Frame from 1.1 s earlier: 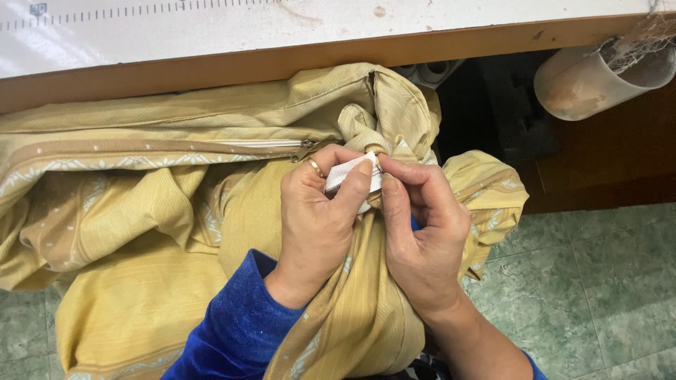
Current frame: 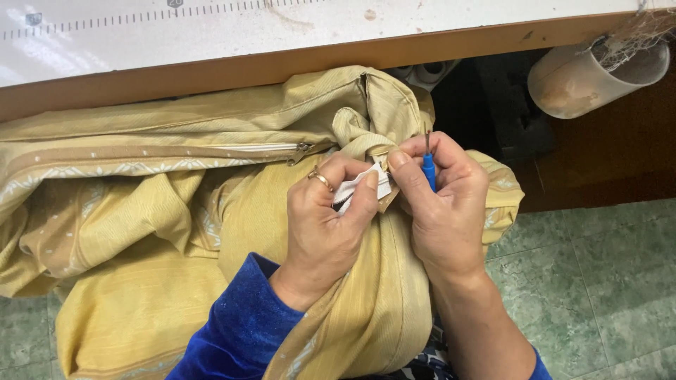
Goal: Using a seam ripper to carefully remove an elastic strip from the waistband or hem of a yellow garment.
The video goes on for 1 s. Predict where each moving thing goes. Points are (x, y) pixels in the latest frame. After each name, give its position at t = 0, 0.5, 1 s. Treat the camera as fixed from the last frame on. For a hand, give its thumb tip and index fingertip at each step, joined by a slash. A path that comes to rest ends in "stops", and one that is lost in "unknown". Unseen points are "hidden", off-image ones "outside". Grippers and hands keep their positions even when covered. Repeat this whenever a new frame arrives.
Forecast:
blue-handled seam ripper: (429, 169) (431, 189) (434, 210)
right hand: (395, 153)/(399, 163) (421, 168)/(394, 157) (398, 181)/(381, 158)

